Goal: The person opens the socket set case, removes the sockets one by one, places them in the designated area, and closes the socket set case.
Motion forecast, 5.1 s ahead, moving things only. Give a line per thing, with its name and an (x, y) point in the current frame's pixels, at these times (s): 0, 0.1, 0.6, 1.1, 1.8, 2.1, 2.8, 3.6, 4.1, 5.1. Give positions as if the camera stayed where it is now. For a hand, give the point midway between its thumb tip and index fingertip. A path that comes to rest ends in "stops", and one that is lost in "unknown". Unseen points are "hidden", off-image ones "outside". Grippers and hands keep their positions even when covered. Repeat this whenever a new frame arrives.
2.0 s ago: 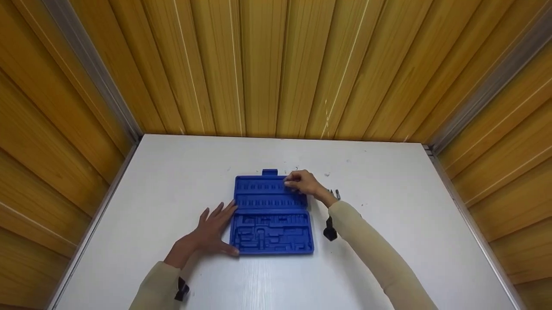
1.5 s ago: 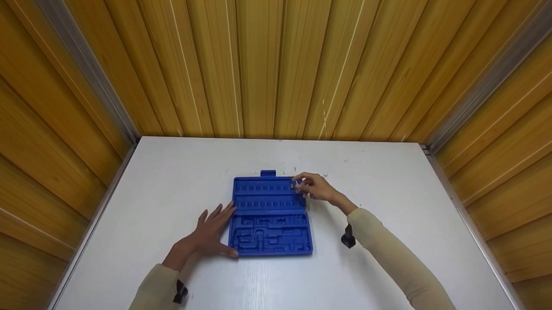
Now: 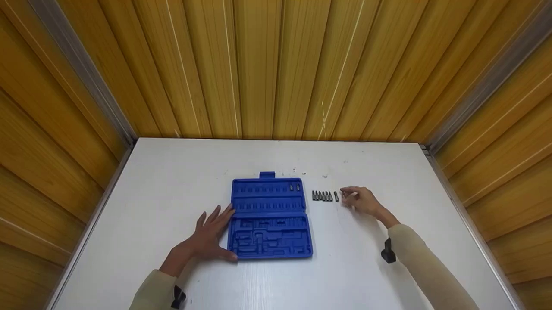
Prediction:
right hand: (347, 198) (346, 198) (345, 199) (343, 192) (299, 188) (297, 187) (296, 189) (295, 187) (292, 191) (304, 187)

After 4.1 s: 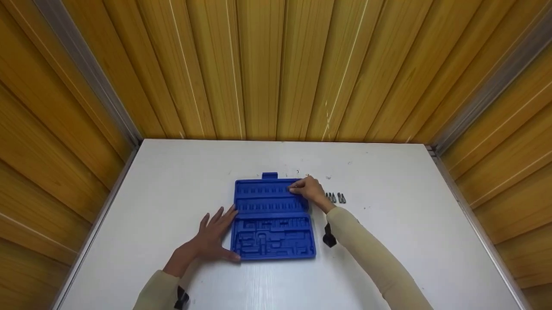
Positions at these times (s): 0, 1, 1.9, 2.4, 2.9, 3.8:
small metal bit socket: (294, 188) (304, 184) (342, 187) (350, 196) (348, 198) hidden
right hand: (295, 192) (308, 188) (345, 191) (353, 200) (351, 201) (323, 193)

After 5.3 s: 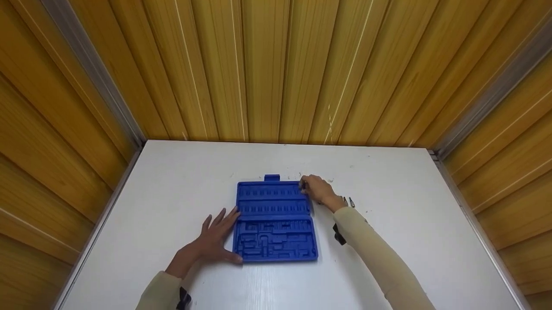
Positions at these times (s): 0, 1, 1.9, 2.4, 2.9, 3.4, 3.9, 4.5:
small metal bit socket: (303, 189) (318, 181) (362, 187) (363, 193) (360, 196) (359, 202) (357, 202) hidden
right hand: (306, 192) (320, 182) (364, 191) (366, 194) (362, 200) (362, 204) (361, 204) (345, 204)

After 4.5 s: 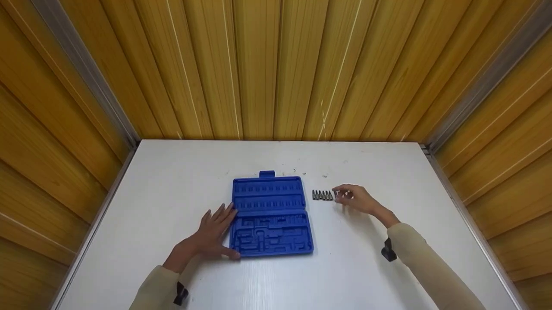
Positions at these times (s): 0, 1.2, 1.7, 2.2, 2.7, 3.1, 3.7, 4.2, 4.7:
blue plastic socket set case: (271, 215) (270, 215) (266, 209) (265, 196) (267, 208) (268, 211) (267, 200) stops
left hand: (241, 235) (240, 198) (239, 185) (239, 177) (235, 192) (242, 214) (243, 207) stops
right hand: (340, 198) (304, 189) (303, 180) (306, 170) (305, 188) (303, 215) (301, 204) (282, 193) (273, 201)

